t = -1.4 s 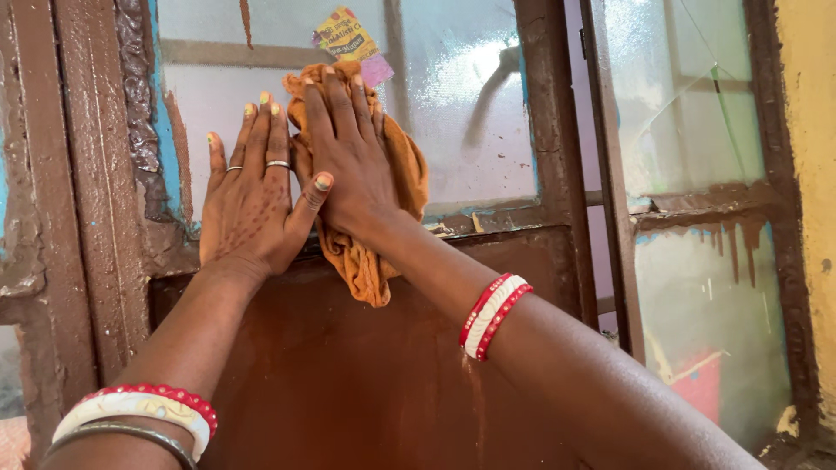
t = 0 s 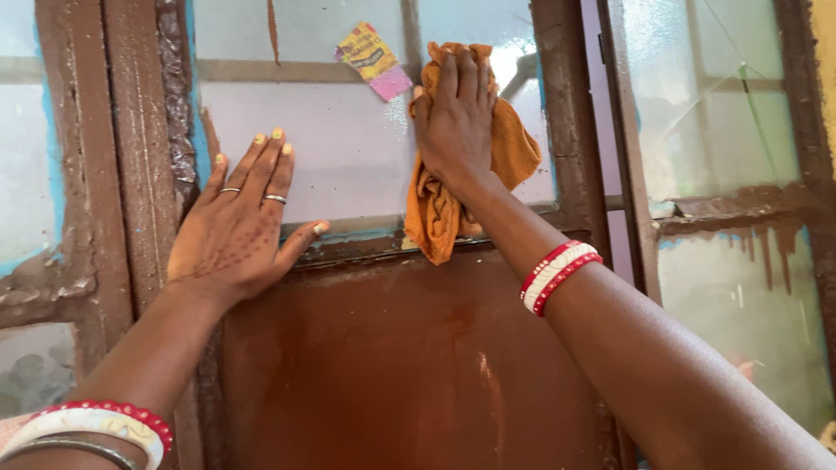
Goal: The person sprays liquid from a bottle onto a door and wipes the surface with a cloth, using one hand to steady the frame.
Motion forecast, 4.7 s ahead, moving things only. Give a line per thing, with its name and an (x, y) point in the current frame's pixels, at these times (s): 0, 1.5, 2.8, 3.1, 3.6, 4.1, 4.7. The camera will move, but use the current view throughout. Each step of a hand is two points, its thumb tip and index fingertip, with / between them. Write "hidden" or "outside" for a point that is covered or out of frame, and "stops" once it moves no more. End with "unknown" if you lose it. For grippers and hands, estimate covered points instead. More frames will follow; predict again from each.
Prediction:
orange cloth: (464, 150) (398, 211) (388, 208) (367, 199) (421, 168) (500, 167) (524, 202)
left hand: (320, 225)/(286, 147) (328, 231)/(263, 149) (328, 219)/(262, 157) (339, 230)/(259, 158) (341, 230)/(258, 160) (334, 231)/(251, 160) (332, 219)/(249, 159)
right hand: (425, 97)/(453, 56) (345, 200)/(339, 138) (355, 184)/(353, 118) (296, 186)/(295, 125) (366, 131)/(370, 79) (466, 121)/(483, 75) (506, 160)/(530, 111)

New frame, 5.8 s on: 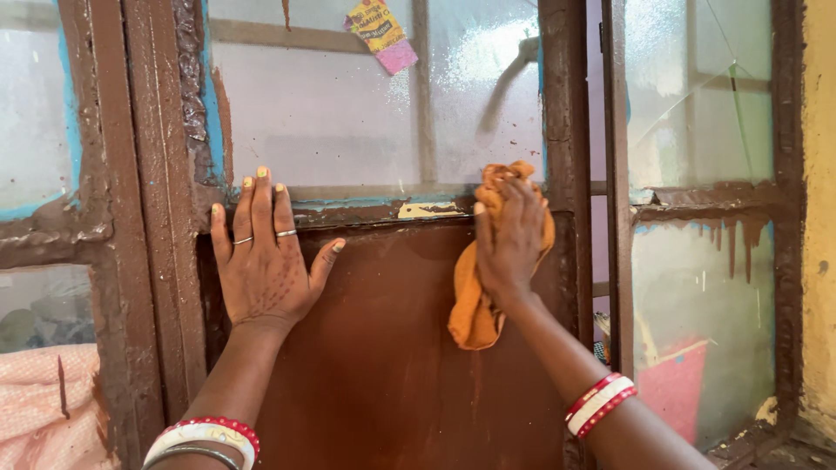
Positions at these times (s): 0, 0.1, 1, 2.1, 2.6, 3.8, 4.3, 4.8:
orange cloth: (500, 251) (478, 256) (433, 264) (499, 282) (422, 318) (543, 293) (522, 308) (457, 317)
left hand: (340, 239)/(275, 188) (339, 242)/(275, 189) (323, 246)/(281, 192) (344, 262)/(287, 198) (349, 248)/(285, 202) (417, 307)/(382, 253) (424, 313)/(383, 257) (417, 315)/(380, 260)
right hand: (481, 207)/(503, 182) (455, 215)/(475, 185) (419, 248)/(406, 207) (463, 250)/(498, 208) (385, 314)/(375, 268) (532, 277)/(541, 234) (503, 283)/(513, 247) (436, 311)/(426, 264)

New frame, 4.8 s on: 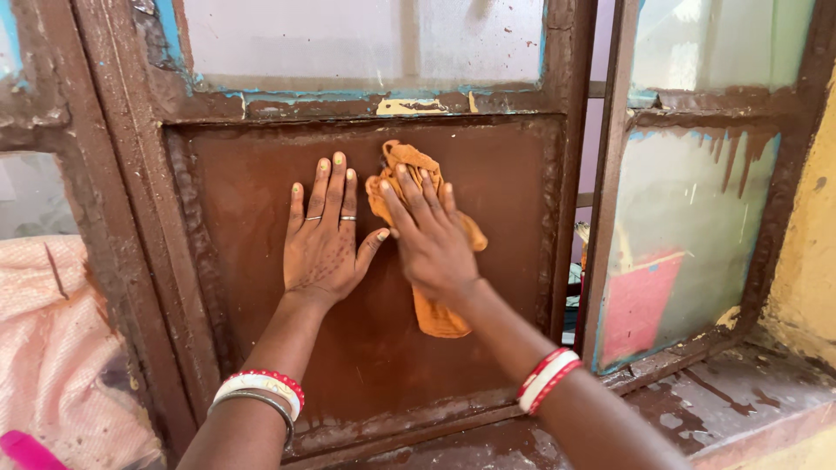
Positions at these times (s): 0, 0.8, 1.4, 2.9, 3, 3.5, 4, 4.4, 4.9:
orange cloth: (425, 235) (492, 244) (331, 237) (491, 264) (501, 263) (492, 272) (431, 302) (494, 294) (498, 280)
left hand: (385, 230)/(347, 171) (308, 283)/(288, 215) (281, 263)/(236, 184) (397, 261)/(364, 206) (396, 255)/(364, 201) (402, 262)/(362, 209) (384, 254)/(362, 206) stops
right hand: (405, 228)/(394, 178) (479, 214)/(489, 173) (297, 221)/(291, 170) (492, 246)/(480, 209) (500, 246)/(497, 208) (484, 260)/(492, 222) (414, 298)/(406, 260) (494, 279)/(483, 243) (480, 264)/(486, 230)

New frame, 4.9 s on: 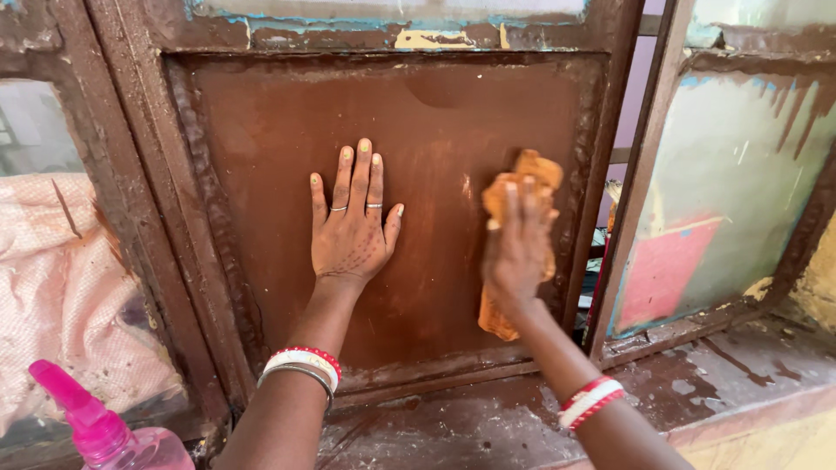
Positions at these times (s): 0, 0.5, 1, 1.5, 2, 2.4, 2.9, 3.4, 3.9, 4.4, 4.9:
orange cloth: (517, 242) (468, 252) (542, 237) (539, 248) (544, 217) (514, 247) (431, 250) (514, 242) (460, 240) (333, 238) (323, 307)
left hand: (399, 207)/(374, 154) (397, 209)/(374, 155) (399, 209)/(375, 156) (395, 209)/(373, 155) (398, 209)/(375, 156) (395, 207)/(373, 155) (392, 208)/(371, 156) (394, 212)/(374, 158) (344, 254)/(337, 194) (267, 243)/(227, 172) (261, 246)/(225, 180)
right hand: (499, 223)/(511, 186) (472, 236)/(452, 198) (546, 222)/(553, 176) (540, 235)/(543, 188) (539, 203)/(548, 156) (499, 226)/(520, 188) (406, 239)/(416, 191) (509, 221)/(507, 178) (438, 222)/(440, 174) (306, 231)/(280, 179) (287, 314)/(254, 285)

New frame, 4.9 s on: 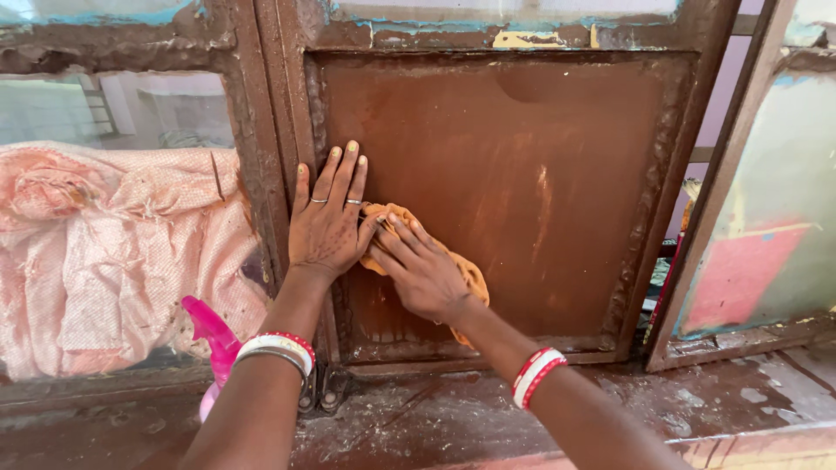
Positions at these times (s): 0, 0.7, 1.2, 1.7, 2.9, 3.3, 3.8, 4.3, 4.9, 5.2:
orange cloth: (425, 268) (429, 194) (422, 242) (430, 277) (434, 253) (432, 235) (429, 244) (441, 201) (440, 234) (441, 206)
left hand: (382, 212)/(360, 156) (383, 214)/(351, 157) (385, 223)/(356, 168) (386, 256)/(360, 203) (394, 244)/(364, 178) stops
right hand: (395, 270)/(373, 244) (419, 186)/(397, 129) (401, 242)/(375, 203) (399, 273)/(378, 246) (421, 255)/(395, 216) (432, 213)/(391, 190) (419, 235)/(390, 205) (443, 190)/(413, 149) (439, 212)/(397, 195) (440, 195)/(415, 158)

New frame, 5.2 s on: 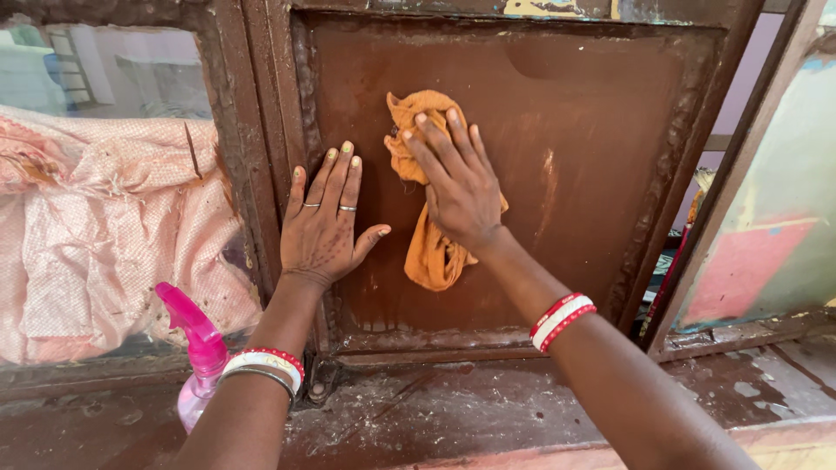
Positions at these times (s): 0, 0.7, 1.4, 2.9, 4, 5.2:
orange cloth: (438, 187) (425, 297) (527, 274) (642, 166) (667, 169) (671, 152)
left hand: (390, 227)/(354, 156) (395, 226)/(356, 162) (498, 226)/(476, 164) (524, 214)/(513, 164) stops
right hand: (437, 175)/(410, 133) (407, 301)/(373, 282) (531, 264)/(506, 240) (648, 170)/(664, 116) (684, 164)/(708, 115) (678, 135)/(720, 87)

